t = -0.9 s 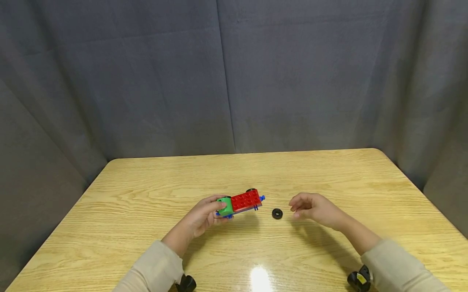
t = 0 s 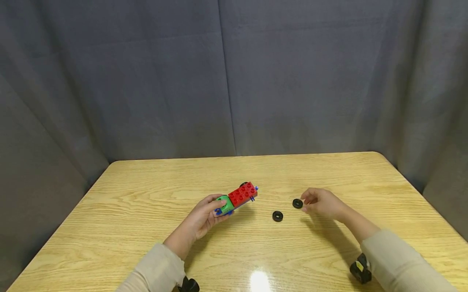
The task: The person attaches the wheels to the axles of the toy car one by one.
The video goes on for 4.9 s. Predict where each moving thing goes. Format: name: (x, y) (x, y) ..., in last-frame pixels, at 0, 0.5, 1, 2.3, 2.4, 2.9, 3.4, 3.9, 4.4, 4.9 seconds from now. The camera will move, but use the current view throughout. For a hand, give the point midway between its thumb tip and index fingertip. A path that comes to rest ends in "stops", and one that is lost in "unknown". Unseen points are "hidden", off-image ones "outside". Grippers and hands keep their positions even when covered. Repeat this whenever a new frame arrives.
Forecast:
red and green toy block truck: (237, 199) (237, 197) (237, 197) (233, 193) (233, 193) (236, 192) (237, 189) (235, 188) (237, 186) (239, 187)
black toy wheel: (298, 203) (298, 203) (296, 203) (297, 197) (296, 196) (289, 193) (286, 193) (278, 196) (271, 198) (266, 200)
left hand: (228, 195) (228, 195) (230, 195) (229, 192) (229, 192) (232, 191) (237, 193) (236, 192) (238, 191) (241, 191)
right hand: (298, 201) (294, 200) (290, 200) (293, 195) (292, 195) (286, 192) (282, 193) (276, 195) (269, 197) (264, 199)

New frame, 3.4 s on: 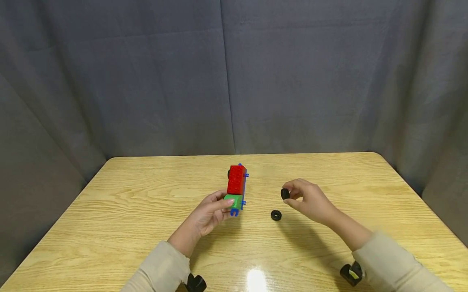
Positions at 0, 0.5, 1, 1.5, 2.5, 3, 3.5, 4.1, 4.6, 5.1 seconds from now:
red and green toy block truck: (235, 188) (234, 187) (236, 185) (238, 186) (246, 187) (246, 188) stops
black toy wheel: (285, 194) (278, 196) (271, 198) (265, 201) stops
left hand: (235, 193) (235, 191) (237, 190) (240, 190) (247, 193) (248, 193) (249, 193) (252, 194) stops
right hand: (281, 192) (275, 195) (268, 197) (263, 199) stops

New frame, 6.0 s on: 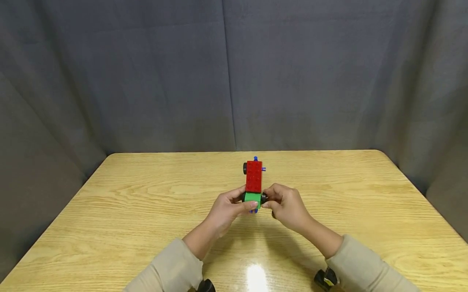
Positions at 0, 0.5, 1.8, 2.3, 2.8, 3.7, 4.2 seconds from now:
red and green toy block truck: (254, 184) (251, 183) (245, 185) (245, 185) (241, 185) (238, 184) (237, 184)
black toy wheel: (264, 198) (260, 197) (255, 199) (254, 200) (251, 200) (248, 199) (247, 198)
left hand: (255, 190) (252, 189) (246, 190) (245, 190) (242, 190) (240, 190) (239, 188)
right hand: (261, 196) (258, 196) (270, 197) (274, 202) (275, 207) (273, 213) (274, 213)

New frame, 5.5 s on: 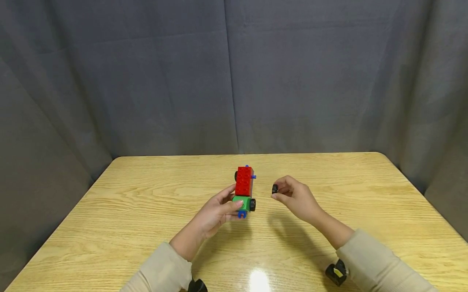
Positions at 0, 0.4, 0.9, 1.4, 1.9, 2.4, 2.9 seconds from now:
red and green toy block truck: (244, 190) (247, 193) (250, 197) (253, 199) (255, 201) (256, 206) (259, 202)
black toy wheel: (252, 205) (254, 210) (257, 213) (260, 216) (261, 217) (262, 223) (264, 219)
left hand: (242, 190) (244, 193) (248, 196) (250, 198) (252, 200) (254, 205) (257, 203)

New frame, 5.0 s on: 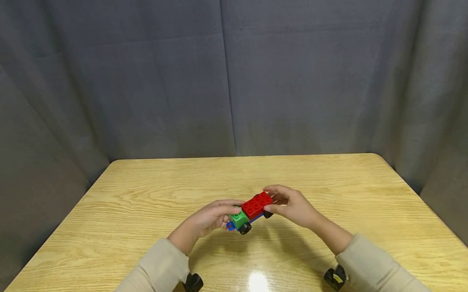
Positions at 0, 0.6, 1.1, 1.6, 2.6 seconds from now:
red and green toy block truck: (251, 211) (255, 211) (258, 208) (258, 206) (263, 212)
black toy wheel: (245, 229) (244, 225) (245, 219) (245, 216) (250, 221)
black toy wheel: (268, 213) (272, 217) (273, 216) (272, 216) (275, 221)
right hand: (263, 196) (264, 201) (268, 199) (271, 200) (275, 206)

